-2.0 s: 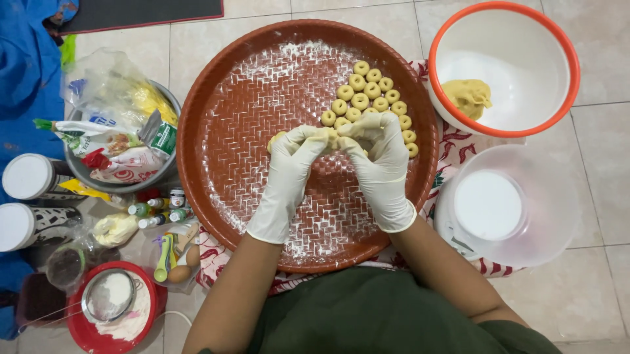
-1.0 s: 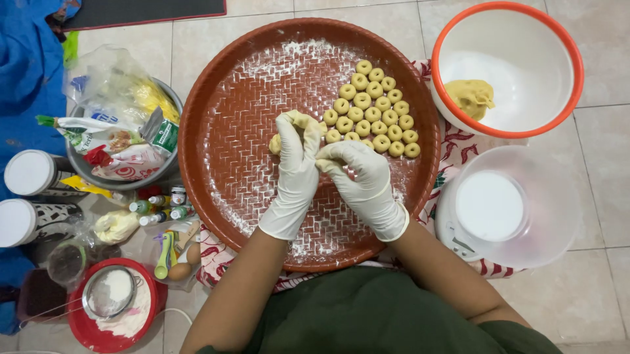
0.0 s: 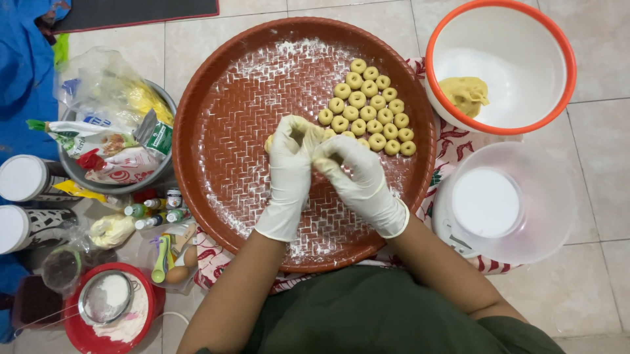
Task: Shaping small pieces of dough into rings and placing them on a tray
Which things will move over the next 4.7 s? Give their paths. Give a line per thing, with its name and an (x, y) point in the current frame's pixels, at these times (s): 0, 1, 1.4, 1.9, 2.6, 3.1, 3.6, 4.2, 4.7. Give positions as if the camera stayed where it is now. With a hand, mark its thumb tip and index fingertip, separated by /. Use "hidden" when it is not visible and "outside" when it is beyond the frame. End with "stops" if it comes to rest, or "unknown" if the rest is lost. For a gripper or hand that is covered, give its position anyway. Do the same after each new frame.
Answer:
small piece of yellow dough: (319, 155) (336, 131) (336, 133) (333, 137) (326, 137) (332, 140) (328, 136) (336, 140) (331, 142)
left hand: (322, 124)/(314, 127) (340, 135)/(328, 120) (334, 136)/(327, 120) (334, 137)/(330, 127) (327, 133)/(321, 115) (327, 129)/(330, 132) (324, 129)/(328, 129) (324, 125)/(338, 140) (323, 129)/(329, 136)
right hand: (310, 159)/(315, 160) (336, 133)/(357, 111) (346, 127)/(364, 113) (344, 131)/(358, 114) (327, 146)/(359, 116) (328, 144)/(353, 131) (335, 140)/(354, 130) (330, 139)/(351, 120) (322, 146)/(352, 112)

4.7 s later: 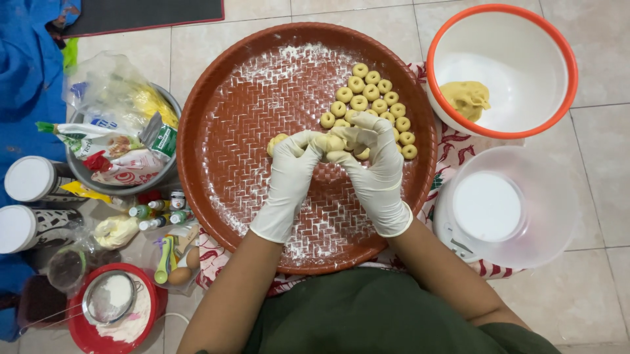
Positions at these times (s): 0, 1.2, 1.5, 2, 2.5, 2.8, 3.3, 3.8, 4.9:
left hand: (325, 132)/(331, 139) (338, 134)/(335, 131) (338, 137)/(337, 138) (331, 130)/(337, 137) (336, 136)/(337, 136) (328, 134)/(333, 136) (329, 133)/(333, 135) (326, 134)/(333, 140) (337, 138)/(340, 127)
right hand: (323, 148)/(354, 116) (324, 144)/(352, 121) (330, 142)/(355, 119) (332, 143)/(353, 116) (345, 137)/(366, 116) (350, 133)/(366, 119) (339, 135)/(362, 118) (341, 135)/(363, 113) (351, 130)/(378, 119)

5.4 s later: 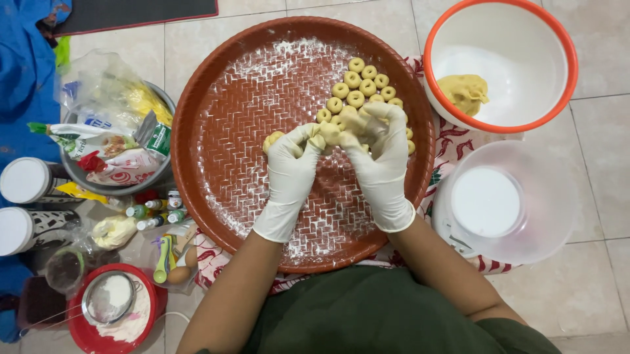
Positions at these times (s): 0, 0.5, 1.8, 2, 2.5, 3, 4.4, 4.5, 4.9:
small piece of yellow dough: (330, 135) (336, 136) (331, 133) (327, 130) (332, 136) (328, 141) (340, 136) (344, 133) (337, 133)
left hand: (321, 136)/(327, 135) (322, 134)/(341, 130) (336, 136)/(323, 116) (333, 134)/(323, 115) (336, 134)/(329, 121) (325, 129)/(322, 124) (323, 131)/(336, 126) (330, 134)/(332, 119) (334, 134)/(332, 120)
right hand: (338, 131)/(368, 106) (333, 135)/(356, 113) (347, 142)/(356, 101) (338, 136)/(363, 106) (336, 138)/(364, 109) (323, 145)/(352, 115) (333, 134)/(352, 116) (338, 134)/(358, 115) (337, 136)/(360, 116)

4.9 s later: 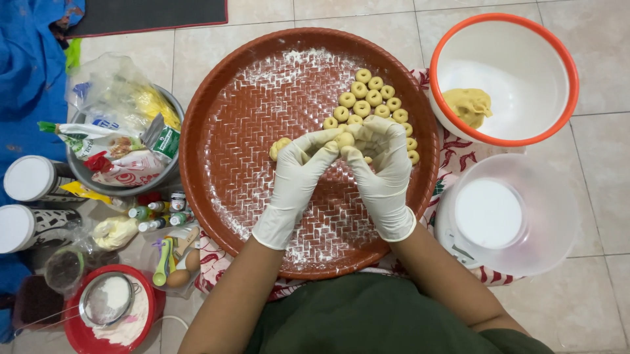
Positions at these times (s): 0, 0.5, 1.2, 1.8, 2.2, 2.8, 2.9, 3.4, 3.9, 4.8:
left hand: (341, 142)/(339, 128) (338, 140)/(339, 135) (328, 135)/(327, 129) (338, 144)/(334, 129) (334, 140)/(334, 135) (328, 132)/(333, 132) (329, 137)/(334, 131) (327, 131)/(329, 123) (330, 133)/(326, 121) (337, 138)/(332, 133)
right hand: (345, 144)/(368, 125) (344, 143)/(360, 125) (332, 149)/(355, 129) (342, 145)/(361, 131) (333, 152)/(359, 130) (329, 148)/(350, 130) (333, 147)/(352, 131) (342, 140)/(360, 126) (334, 145)/(355, 127) (339, 144)/(358, 133)

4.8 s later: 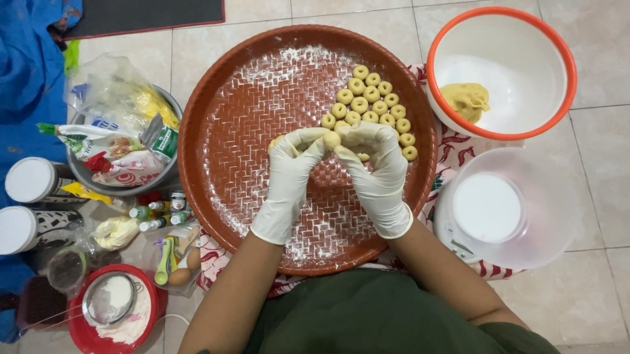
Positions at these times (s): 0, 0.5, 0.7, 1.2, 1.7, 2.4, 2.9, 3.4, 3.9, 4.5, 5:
left hand: (334, 135)/(329, 129) (326, 136)/(333, 136) (329, 134)/(335, 132) (338, 141)/(334, 133) (336, 139)/(332, 132) (346, 145)/(336, 142) (342, 144)/(334, 140) (335, 152)/(335, 152) (338, 145)/(335, 151) (332, 144)/(332, 138) (338, 144)/(341, 136)
right hand: (336, 141)/(354, 129) (343, 138)/(361, 126) (343, 138)/(360, 127) (347, 139)/(370, 114) (326, 142)/(357, 114) (333, 142)/(343, 126) (336, 143)/(347, 120) (354, 136)/(361, 114) (355, 136)/(365, 112) (353, 137)/(362, 113) (345, 136)/(356, 117)

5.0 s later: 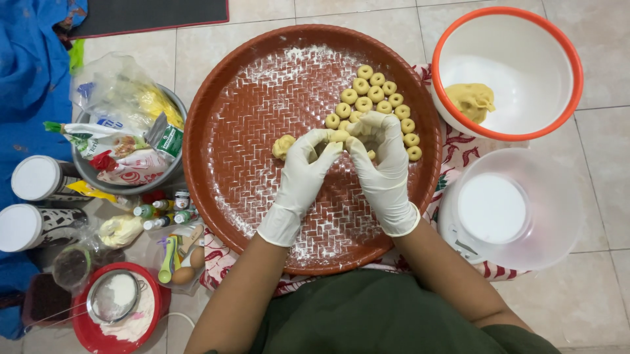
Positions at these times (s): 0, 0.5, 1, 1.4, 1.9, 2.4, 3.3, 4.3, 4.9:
small piece of yellow dough: (339, 138) (342, 139) (346, 134) (344, 141) (339, 143) (341, 142) (336, 136) (331, 140) (325, 145)
left hand: (343, 143)/(346, 136) (343, 136)/(346, 133) (333, 130)/(334, 124) (349, 146)/(343, 139) (342, 142)/(340, 145) (339, 138)/(340, 143) (344, 132)/(346, 134) (334, 136)/(340, 138) (330, 142)/(333, 139)
right hand: (350, 135)/(361, 116) (360, 129)/(369, 112) (356, 132)/(380, 111) (351, 137)/(369, 113) (338, 141)/(363, 115) (332, 147)/(345, 123) (351, 144)/(357, 120) (332, 144)/(345, 123) (314, 181)/(322, 150)

